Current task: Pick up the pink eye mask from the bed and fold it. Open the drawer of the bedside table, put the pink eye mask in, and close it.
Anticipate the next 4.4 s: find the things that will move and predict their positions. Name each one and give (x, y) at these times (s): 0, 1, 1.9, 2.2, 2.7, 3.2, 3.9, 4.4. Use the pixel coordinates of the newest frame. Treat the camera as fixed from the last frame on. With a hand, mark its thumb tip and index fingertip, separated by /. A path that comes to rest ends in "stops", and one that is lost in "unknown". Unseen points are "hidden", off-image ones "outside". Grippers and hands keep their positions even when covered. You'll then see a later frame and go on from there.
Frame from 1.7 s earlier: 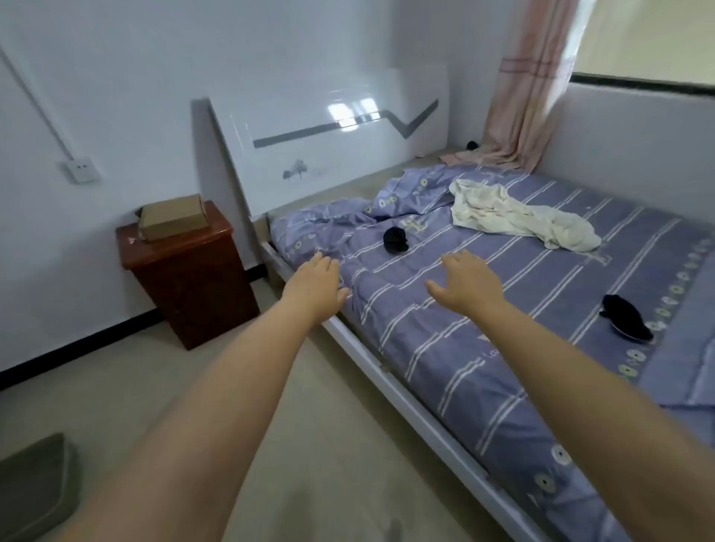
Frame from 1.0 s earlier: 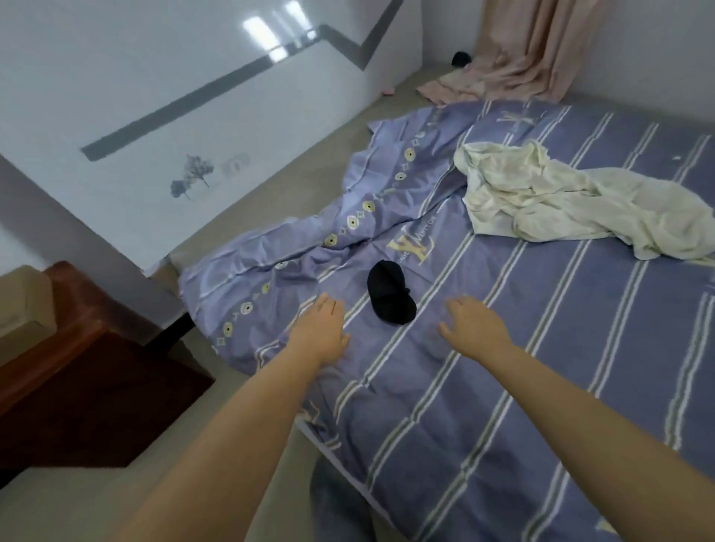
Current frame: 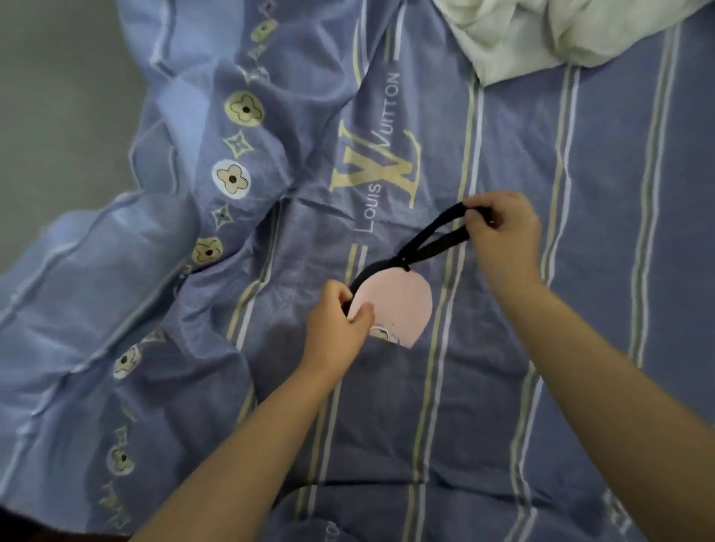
pink eye mask with black back and strap: (391, 304) hidden hidden hidden hidden hidden outside outside
left hand: (362, 304)/(358, 308) (577, 365)/(563, 368) unknown

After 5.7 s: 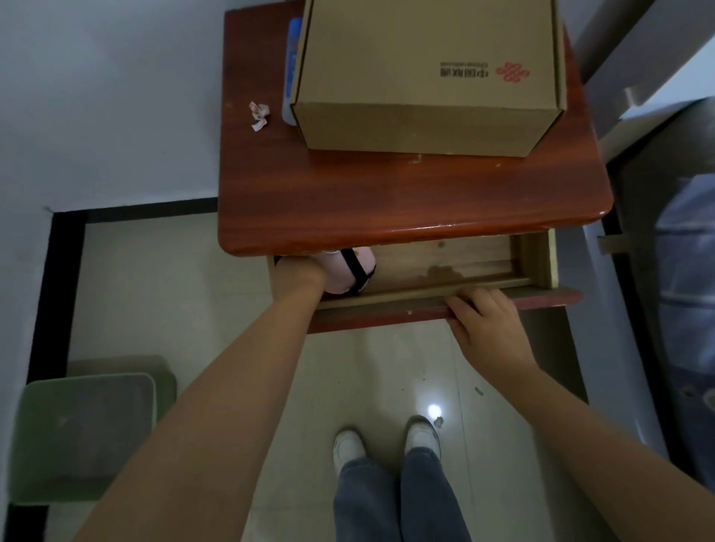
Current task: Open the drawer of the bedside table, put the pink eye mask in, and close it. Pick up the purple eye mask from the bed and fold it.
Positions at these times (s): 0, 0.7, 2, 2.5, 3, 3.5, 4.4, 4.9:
wooden bedside table drawer: (425, 293) (414, 303) stops
left hand: (307, 259)/(299, 260) (395, 360)/(390, 301) unknown
right hand: (453, 330)/(450, 307) (471, 338)/(491, 284) unknown

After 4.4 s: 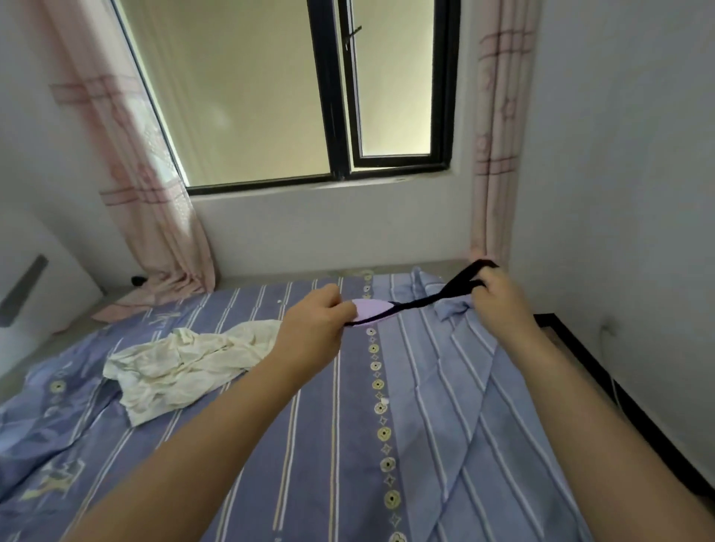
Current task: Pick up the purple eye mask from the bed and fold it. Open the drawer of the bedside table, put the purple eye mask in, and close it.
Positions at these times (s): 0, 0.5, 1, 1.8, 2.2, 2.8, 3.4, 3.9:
purple eye mask with black back and strap: (372, 310) (377, 297) (372, 298) (213, 452) outside hidden outside hidden
left hand: (331, 317)/(345, 321) (345, 289)/(356, 315) (355, 313)/(371, 304) (180, 459)/(176, 449) unknown
right hand: (475, 287)/(457, 270) (451, 263)/(435, 281) (394, 301)/(395, 302) (233, 403)/(221, 418) outside unknown

